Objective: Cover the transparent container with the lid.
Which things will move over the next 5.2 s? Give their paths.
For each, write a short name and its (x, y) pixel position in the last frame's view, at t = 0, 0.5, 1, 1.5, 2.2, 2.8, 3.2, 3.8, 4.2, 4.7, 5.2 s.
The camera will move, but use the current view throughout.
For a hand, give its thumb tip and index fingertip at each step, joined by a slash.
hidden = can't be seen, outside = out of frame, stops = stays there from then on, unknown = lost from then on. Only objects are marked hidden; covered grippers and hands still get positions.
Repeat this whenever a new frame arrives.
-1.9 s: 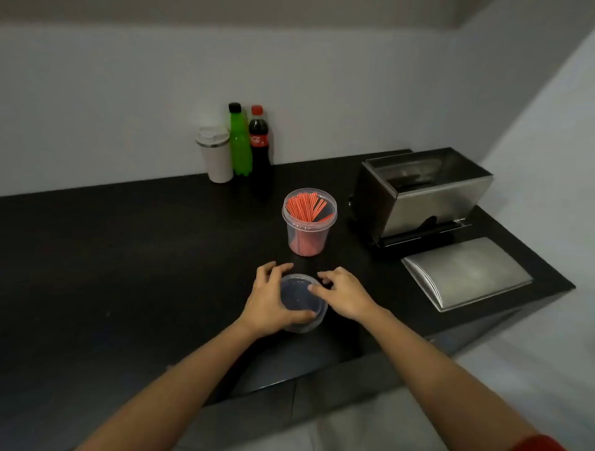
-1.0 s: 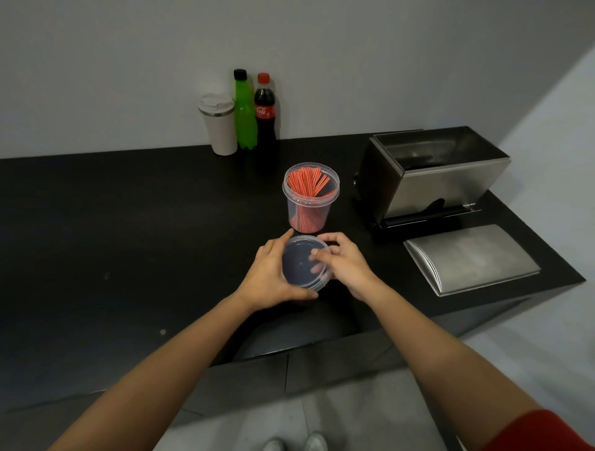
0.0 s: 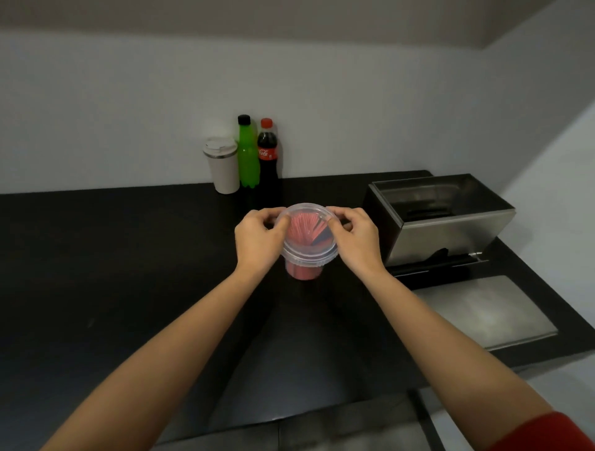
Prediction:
round clear plastic lid: (308, 232) (309, 217) (308, 228) (307, 228) (309, 230) (308, 231) (306, 229) (306, 228) (305, 229) (308, 229) (316, 230)
left hand: (286, 211)/(283, 205) (290, 195)/(286, 191) (289, 209)/(287, 205) (289, 211)/(287, 205) (296, 203)/(295, 220) (297, 205)/(298, 219) (308, 227)/(287, 210) (307, 232)/(285, 208) (305, 228)/(291, 214) (296, 218)/(279, 201) (345, 229)/(336, 209)
right hand: (328, 216)/(327, 206) (327, 201)/(325, 193) (325, 213)/(322, 205) (325, 212)/(323, 205) (315, 204)/(316, 224) (315, 206)/(321, 223) (312, 209)/(325, 211) (318, 211)/(325, 211) (323, 213)/(325, 213) (320, 212)/(332, 206) (358, 232)/(363, 226)

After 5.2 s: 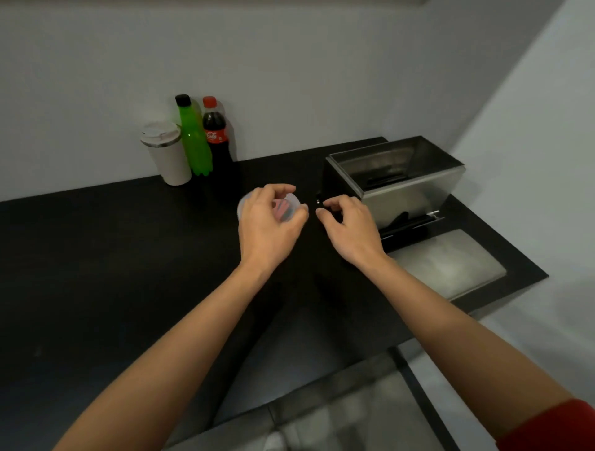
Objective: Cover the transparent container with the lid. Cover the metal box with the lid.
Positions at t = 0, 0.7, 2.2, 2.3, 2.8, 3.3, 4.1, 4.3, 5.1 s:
curved stainless steel lid: (445, 264) (445, 264) (451, 268) (451, 269) (452, 270) (457, 274) (455, 250) (455, 228) (416, 150)
left hand: (304, 205)/(292, 185) (420, 266)/(397, 236) (426, 281)/(388, 250) (425, 280)/(388, 250) (431, 281)/(393, 252) (430, 275)/(394, 254) (421, 243)/(380, 234) (420, 221)/(377, 207) (378, 151)/(361, 139)
right hand: (318, 206)/(323, 199) (448, 241)/(462, 222) (481, 232)/(486, 245) (482, 233)/(485, 245) (479, 246)/(482, 254) (485, 257)/(479, 260) (494, 222)/(482, 222) (499, 202)/(493, 192) (466, 120)/(460, 145)

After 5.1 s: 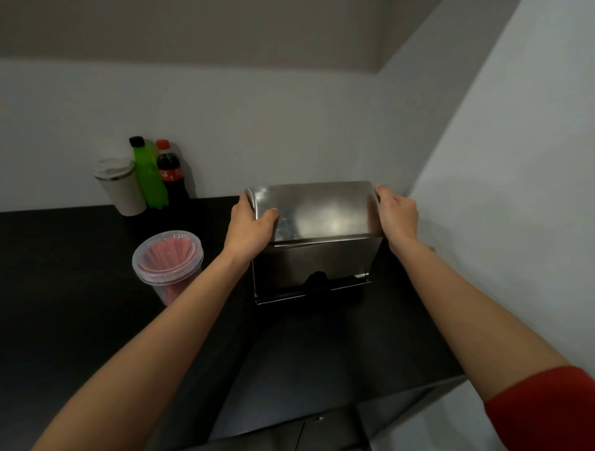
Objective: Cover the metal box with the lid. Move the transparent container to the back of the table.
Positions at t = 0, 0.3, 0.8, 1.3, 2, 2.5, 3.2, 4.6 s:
curved stainless steel lid: (317, 212) (316, 208) (310, 215) (308, 217) (308, 218) (308, 218) (309, 218) (309, 225)
left hand: (274, 209)/(265, 195) (278, 207)/(268, 194) (274, 210)/(253, 201) (274, 213)/(238, 200) (275, 219)/(243, 205) (277, 219)/(240, 203) (279, 219)/(249, 198) (169, 279)/(148, 224)
right hand: (378, 186)/(373, 210) (371, 182)/(379, 208) (363, 189)/(365, 214) (361, 195)/(361, 218) (361, 197)/(357, 208) (358, 199)/(357, 200) (349, 203)/(358, 196) (173, 241)/(187, 220)

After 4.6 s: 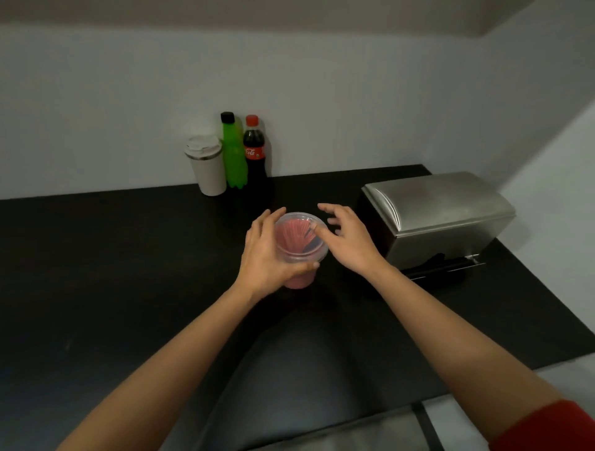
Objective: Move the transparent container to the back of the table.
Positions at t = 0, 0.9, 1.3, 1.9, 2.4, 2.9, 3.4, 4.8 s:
round clear plastic lid: (299, 235) (296, 218) (293, 201) (292, 181) (293, 170) (292, 158) (294, 152) (297, 151)
transparent container of red straws: (299, 255) (295, 236) (292, 219) (292, 198) (293, 185) (292, 172) (294, 166) (296, 165)
left hand: (318, 262)/(283, 206) (302, 252)/(276, 202) (298, 233)/(267, 186) (293, 214)/(275, 192) (295, 201)/(277, 182) (293, 189)/(276, 172) (295, 183)/(279, 166) (297, 184)/(281, 168)
right hand: (312, 223)/(317, 201) (305, 215)/(314, 203) (300, 195)/(309, 191) (279, 204)/(316, 168) (281, 189)/(303, 163) (280, 175)/(306, 151) (283, 169)/(308, 144) (291, 177)/(309, 164)

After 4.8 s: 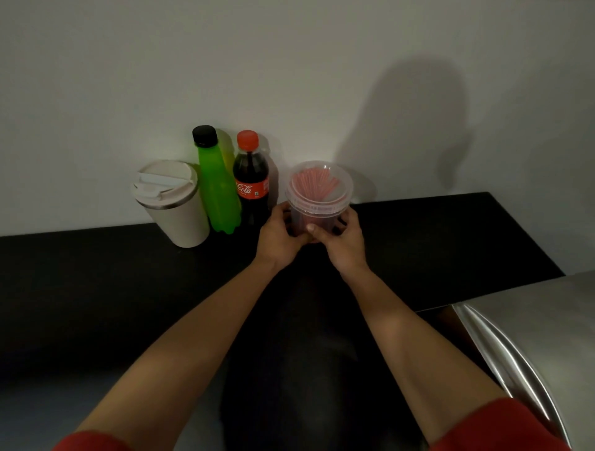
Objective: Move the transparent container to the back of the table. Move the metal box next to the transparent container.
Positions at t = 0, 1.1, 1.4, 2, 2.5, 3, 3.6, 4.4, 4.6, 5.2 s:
curved stainless steel lid: (560, 350) (560, 350) (560, 350) (560, 350) (547, 307) (529, 292) (496, 251) (471, 226) (461, 221) (441, 198)
stainless steel box: (562, 392) (562, 392) (562, 392) (562, 392) (566, 386) (543, 363) (504, 311) (477, 278) (471, 272) (450, 247)
left hand: (316, 234)/(291, 204) (418, 312)/(387, 255) outside/(498, 345) outside/(462, 400) outside/(459, 384) outside/(436, 351) (479, 385)/(409, 300) (458, 353)/(390, 267) (447, 344)/(385, 263) (420, 309)/(372, 248)
right hand: (308, 227)/(335, 202) (447, 249)/(471, 207) outside outside outside (580, 424)/outside (537, 366)/(573, 313) (506, 328)/(534, 279) (500, 319)/(528, 270) (476, 290)/(505, 248)

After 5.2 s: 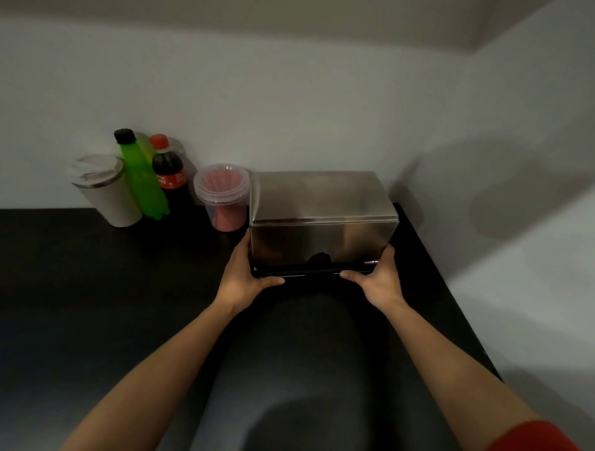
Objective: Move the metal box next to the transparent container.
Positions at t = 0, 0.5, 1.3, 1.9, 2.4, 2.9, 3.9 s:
curved stainless steel lid: (323, 195) (318, 184) (314, 175) (316, 174) stops
stainless steel box: (321, 233) (317, 220) (314, 210) (316, 209) (317, 208) (317, 207) (315, 204)
left hand: (284, 281)/(254, 230) (280, 262)/(256, 219) (277, 249)/(253, 206) (280, 248)/(255, 206) (280, 247)/(255, 205) (280, 247)/(257, 205) (275, 245)/(254, 203)
right hand: (341, 272)/(374, 240) (335, 257)/(367, 227) (331, 247)/(361, 217) (334, 245)/(362, 215) (335, 245)/(363, 215) (336, 245)/(365, 215) (332, 241)/(363, 211)

